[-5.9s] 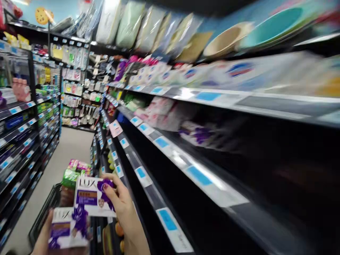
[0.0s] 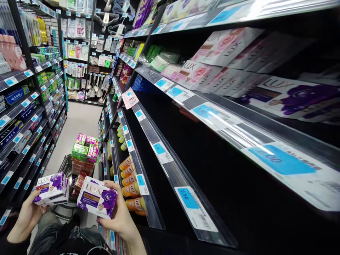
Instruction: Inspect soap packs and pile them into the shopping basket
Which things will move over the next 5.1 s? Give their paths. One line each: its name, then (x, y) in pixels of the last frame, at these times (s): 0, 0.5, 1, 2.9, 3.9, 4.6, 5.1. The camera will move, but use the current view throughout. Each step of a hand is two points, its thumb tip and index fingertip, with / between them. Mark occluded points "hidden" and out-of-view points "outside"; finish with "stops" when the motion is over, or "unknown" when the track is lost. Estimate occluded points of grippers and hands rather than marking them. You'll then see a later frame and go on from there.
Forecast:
purple and white LUX soap packs: (52, 189) (58, 190) (62, 191) (60, 197) (62, 199) (65, 201) (60, 209)
purple and white LUX soap box: (97, 198) hidden hidden (111, 241) (103, 186) (126, 191) (76, 203)
left hand: (44, 189)/(48, 186) (52, 189)/(54, 188) (55, 190)/(57, 189) (56, 197)/(58, 192) (57, 197)/(58, 192) (59, 198)/(60, 190) (59, 198)/(65, 189)

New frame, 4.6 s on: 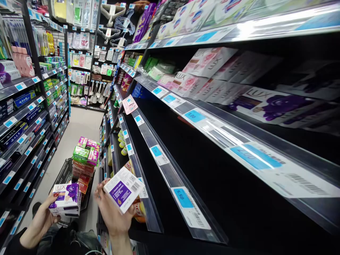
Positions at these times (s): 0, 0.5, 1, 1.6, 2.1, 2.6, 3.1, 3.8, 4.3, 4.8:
purple and white LUX soap packs: (65, 199) (60, 206) (65, 216) hidden hidden (68, 201) (70, 199) hidden hidden (69, 205)
purple and white LUX soap box: (124, 189) (76, 198) (78, 200) (80, 203) (79, 203) (108, 197) (108, 198) (74, 201) (77, 202) (103, 206)
left hand: (60, 195)/(61, 190) (61, 194)/(66, 188) (59, 227)/(68, 184) (73, 225)/(74, 192) (74, 224)/(74, 192) (66, 217)/(62, 186) (65, 219)/(62, 183) (75, 218)/(73, 186) (72, 217)/(69, 190) (64, 223)/(63, 183)
right hand: (132, 201)/(115, 182) (81, 215)/(83, 182) (78, 217)/(82, 185) (80, 224)/(87, 185) (79, 225)/(86, 185) (110, 212)/(114, 183) (114, 215)/(117, 182) (72, 215)/(68, 181) (84, 217)/(82, 183) (107, 220)/(104, 194)

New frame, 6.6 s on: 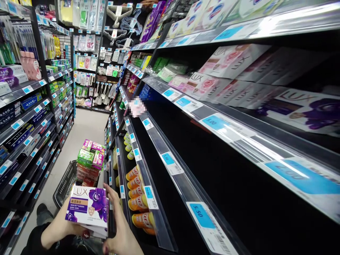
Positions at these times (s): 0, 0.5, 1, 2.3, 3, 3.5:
purple and white LUX soap packs: hidden hidden (82, 211) (69, 214) (79, 213) (86, 213)
purple and white LUX soap box: (102, 228) (128, 210) (105, 209) (92, 234) (103, 220) (94, 235)
right hand: (96, 252)/(105, 186) (144, 233)/(133, 184) (95, 227)/(95, 177) (102, 249)/(111, 213) (95, 240)/(97, 204) (92, 251)/(92, 201)

